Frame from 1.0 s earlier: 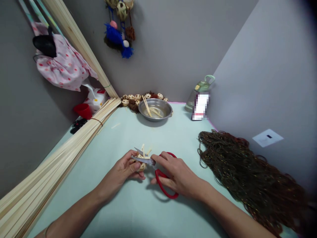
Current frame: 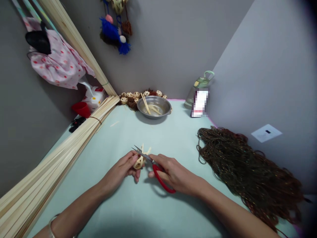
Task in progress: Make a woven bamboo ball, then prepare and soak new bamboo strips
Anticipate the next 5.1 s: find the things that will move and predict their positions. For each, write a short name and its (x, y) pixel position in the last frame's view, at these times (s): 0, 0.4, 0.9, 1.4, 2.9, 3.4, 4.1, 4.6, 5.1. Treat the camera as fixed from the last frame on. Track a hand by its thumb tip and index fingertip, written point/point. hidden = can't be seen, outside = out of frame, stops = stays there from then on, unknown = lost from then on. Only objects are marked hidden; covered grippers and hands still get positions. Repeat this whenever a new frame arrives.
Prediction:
red-handled scissors: (154, 166) (155, 163) (155, 164) (160, 157) (162, 158) (155, 164) (163, 154) (157, 161) (155, 161)
woven bamboo ball: (139, 162) (139, 157) (140, 159) (133, 151) (134, 154) (139, 162) (133, 152) (133, 151) (136, 156)
left hand: (139, 154)/(142, 161) (137, 152)/(142, 152) (141, 157)/(146, 155) (136, 155)/(135, 145) (138, 160)/(139, 144) (144, 171)/(147, 152) (137, 156)/(137, 145) (140, 157)/(135, 143) (144, 165)/(138, 149)
right hand: (151, 172)/(146, 165) (152, 170)/(144, 157) (149, 174)/(145, 159) (154, 164)/(153, 150) (160, 167)/(154, 152) (149, 175)/(146, 155) (157, 160)/(154, 149) (149, 173)/(147, 153) (146, 172)/(145, 151)

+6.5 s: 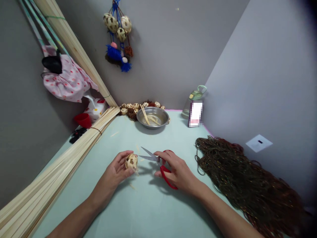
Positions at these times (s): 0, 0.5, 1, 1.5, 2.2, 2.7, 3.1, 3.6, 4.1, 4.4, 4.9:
red-handled scissors: (161, 165) (160, 167) (152, 171) (154, 172) (162, 167) (154, 175) (155, 175) (157, 170) (156, 168) (158, 166) (158, 165)
woven bamboo ball: (131, 162) (131, 162) (136, 167) (137, 169) (134, 163) (140, 175) (139, 176) (140, 173) (145, 175) (146, 176) (143, 176)
left hand: (135, 166)/(133, 153) (133, 163)/(135, 154) (144, 174)/(136, 162) (141, 171)/(137, 161) (135, 165)/(138, 154) (144, 180)/(145, 165) (143, 184)/(147, 169) (140, 169)/(146, 169) (145, 175)/(148, 165) (146, 174)/(152, 169) (140, 165)/(147, 167)
right hand: (154, 173)/(154, 157) (155, 177)/(153, 159) (146, 180)/(146, 162) (149, 180)/(146, 164) (158, 176)/(154, 158) (151, 188)/(147, 166) (150, 186)/(147, 164) (150, 180)/(147, 165) (147, 177)/(147, 158) (148, 173)/(147, 158) (148, 174)/(147, 157)

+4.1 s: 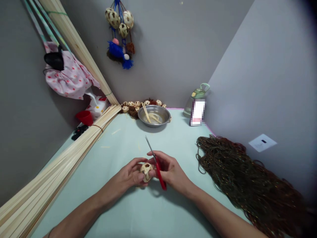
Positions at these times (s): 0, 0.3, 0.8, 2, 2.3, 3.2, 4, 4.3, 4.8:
red-handled scissors: (157, 165) (158, 163) (158, 162) (159, 157) (162, 155) (175, 148) (177, 145) (179, 145) (181, 142)
woven bamboo ball: (146, 172) (147, 173) (143, 173) (148, 162) (151, 157) (164, 148) (167, 144) (168, 144) (171, 142)
left hand: (146, 172)/(149, 162) (147, 171)/(152, 166) (140, 162)/(148, 164) (141, 157)/(151, 161) (132, 153)/(134, 149) (145, 154)/(141, 142) (143, 135)/(142, 126) (140, 139)/(142, 135) (145, 140)/(146, 132)
right hand: (148, 174)/(147, 155) (149, 170)/(148, 156) (148, 171)/(148, 154) (150, 157)/(150, 153) (156, 149)/(152, 152) (169, 142)/(164, 143) (173, 138)/(167, 139) (173, 138)/(168, 139) (175, 136)/(171, 138)

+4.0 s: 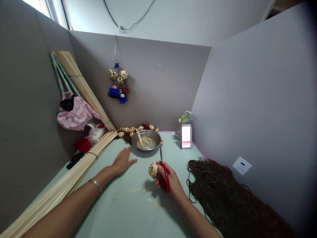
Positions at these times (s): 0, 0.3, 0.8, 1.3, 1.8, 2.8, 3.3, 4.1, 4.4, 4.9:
red-handled scissors: (162, 171) (163, 172) (166, 167) (163, 166) (162, 164) (157, 168) (153, 168) (145, 169) (141, 163) (141, 163)
woven bamboo ball: (154, 171) (154, 169) (160, 170) (160, 172) (158, 174) (156, 176) (147, 194) (144, 191) (143, 188) (142, 184)
left hand: (136, 160)/(135, 152) (131, 166)/(133, 161) (137, 166)/(138, 158) (125, 143)/(124, 138) (133, 178)/(138, 169) (148, 182)/(147, 168) (143, 190)/(145, 176) (146, 187)/(147, 176) (142, 189)/(145, 169) (139, 183)/(140, 168)

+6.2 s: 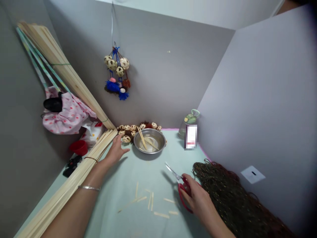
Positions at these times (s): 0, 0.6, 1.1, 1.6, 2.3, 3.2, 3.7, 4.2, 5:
bundle of bamboo strips with red band: (71, 185) (71, 185) (71, 185) (71, 185) (61, 217) (62, 217) (61, 216) (60, 215) (58, 214)
single long bamboo strip: hidden hidden hidden hidden hidden (73, 235) (80, 230) hidden hidden
left hand: (129, 148)/(126, 135) (136, 182)/(140, 177) (97, 192)/(101, 184) unknown
right hand: (182, 189)/(179, 179) (159, 157)/(160, 162) (142, 139)/(144, 137) (89, 207)/(89, 211) (58, 217)/(77, 210) (72, 214)/(78, 216) (76, 213)/(80, 217) (66, 216)/(76, 211) (58, 217)/(72, 216)

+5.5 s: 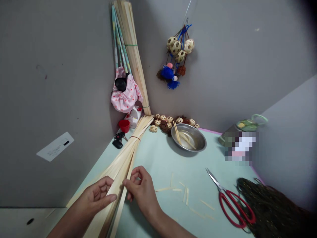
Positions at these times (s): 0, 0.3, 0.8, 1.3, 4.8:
bundle of bamboo strips with red band: (116, 174) (116, 172) (117, 174) (115, 174) (98, 208)
single long bamboo strip: (123, 195) (123, 195) (124, 195) (124, 196) (111, 236)
left hand: (116, 193)/(113, 191) (121, 195)/(118, 194) (114, 189)/(113, 191) (112, 184)/(112, 190) unknown
right hand: (123, 180)/(133, 176) (118, 181)/(124, 187) (125, 182)/(131, 181) (124, 183)/(123, 182) outside

